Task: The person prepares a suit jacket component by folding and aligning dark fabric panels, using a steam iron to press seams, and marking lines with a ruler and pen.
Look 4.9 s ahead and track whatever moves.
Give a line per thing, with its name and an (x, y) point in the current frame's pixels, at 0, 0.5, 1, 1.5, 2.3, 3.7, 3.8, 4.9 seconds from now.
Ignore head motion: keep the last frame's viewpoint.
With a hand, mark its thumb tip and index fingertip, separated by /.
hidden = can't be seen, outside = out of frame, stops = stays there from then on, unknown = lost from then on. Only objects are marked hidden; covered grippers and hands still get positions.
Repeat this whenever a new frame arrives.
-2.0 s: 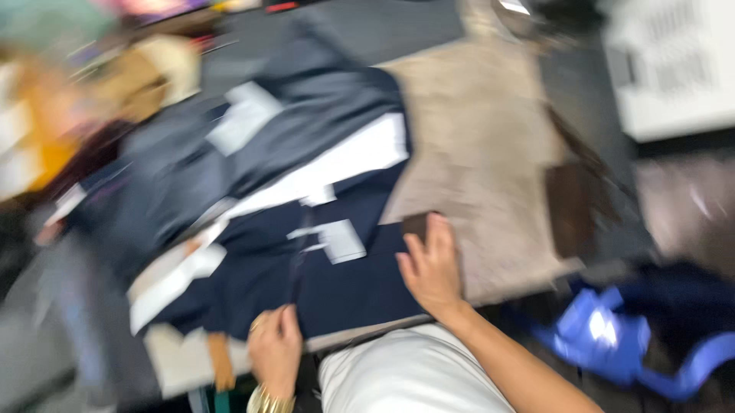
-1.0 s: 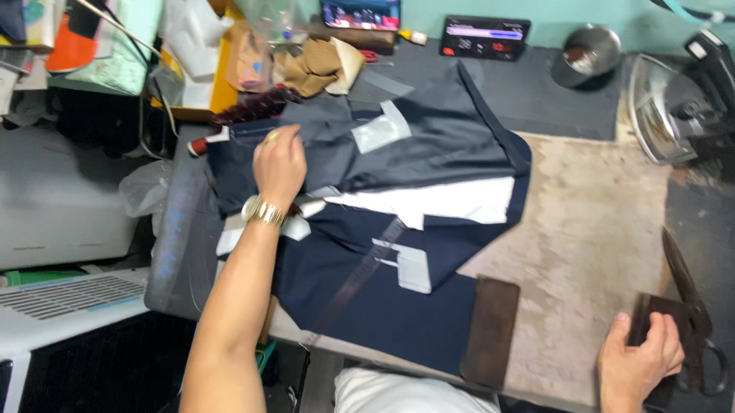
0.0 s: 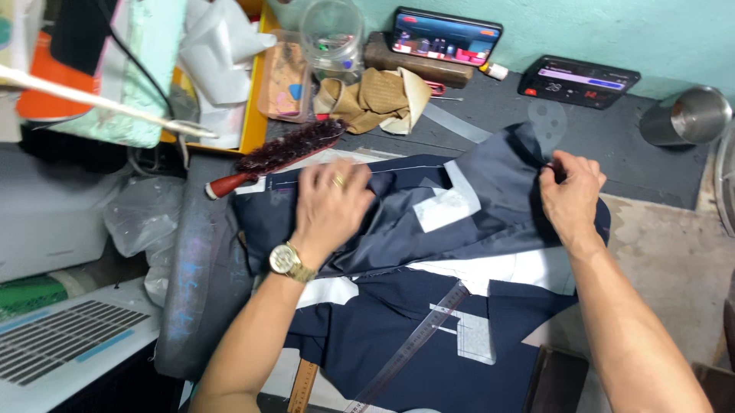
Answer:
navy suit jacket piece with lining: (425, 264) (438, 289) (451, 291) (451, 291) (457, 334) (458, 323) stops
blue and white pen: hidden (306, 180) (431, 296) outside outside outside (667, 410) (646, 400)
left hand: (373, 195)/(367, 174) (381, 247)/(378, 240) (346, 151)/(337, 155) outside outside/(565, 410) (582, 378)/(583, 342) (586, 377)/(584, 340) (591, 374)/(582, 338)
right hand: (547, 172)/(550, 159) (561, 243)/(561, 234) (602, 320)/(611, 312) (561, 395)/(524, 371) (610, 391)/(606, 383) (635, 372)/(634, 365) (618, 380)/(611, 374) (605, 375)/(597, 373)

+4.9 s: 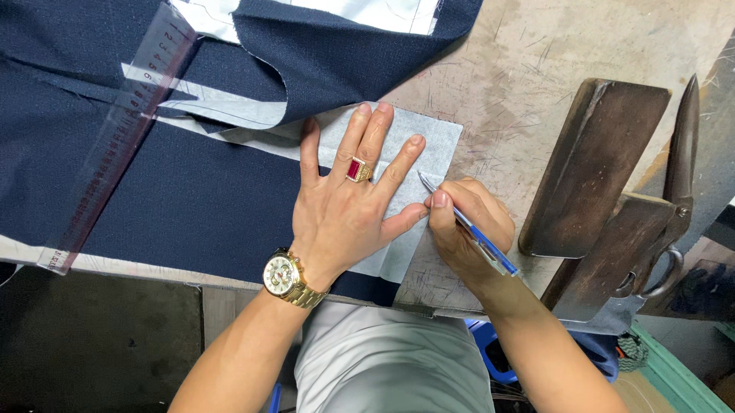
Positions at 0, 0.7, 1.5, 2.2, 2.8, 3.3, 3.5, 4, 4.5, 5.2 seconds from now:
navy suit jacket piece with lining: (207, 115) (207, 115) (207, 115) (207, 115) (98, 124) (123, 143) stops
clear plastic ruler: (119, 135) (119, 135) (119, 135) (184, 224) (377, 250) (326, 256) (383, 209) (402, 165) (399, 157) (399, 150)
blue and white pen: (469, 225) (466, 223) (455, 223) (440, 218) outside (568, 191) (462, 215) (474, 194) (502, 190) (464, 204)
left hand: (431, 199)/(421, 136) (430, 199)/(421, 136) (413, 207)/(408, 154) (224, 292)/(175, 260) (387, 270)/(366, 234) (356, 272)/(317, 237) (404, 234)/(368, 192) (429, 213)/(393, 138) (423, 201)/(391, 126) (417, 196)/(398, 132)
right hand: (442, 195)/(435, 196) (442, 194)/(434, 196) (439, 202)/(435, 178) (405, 201)/(416, 186) outside (537, 181)/(545, 170) (447, 202)/(442, 190) (441, 197)/(443, 175) (462, 181)/(466, 161) (421, 212)/(434, 187)

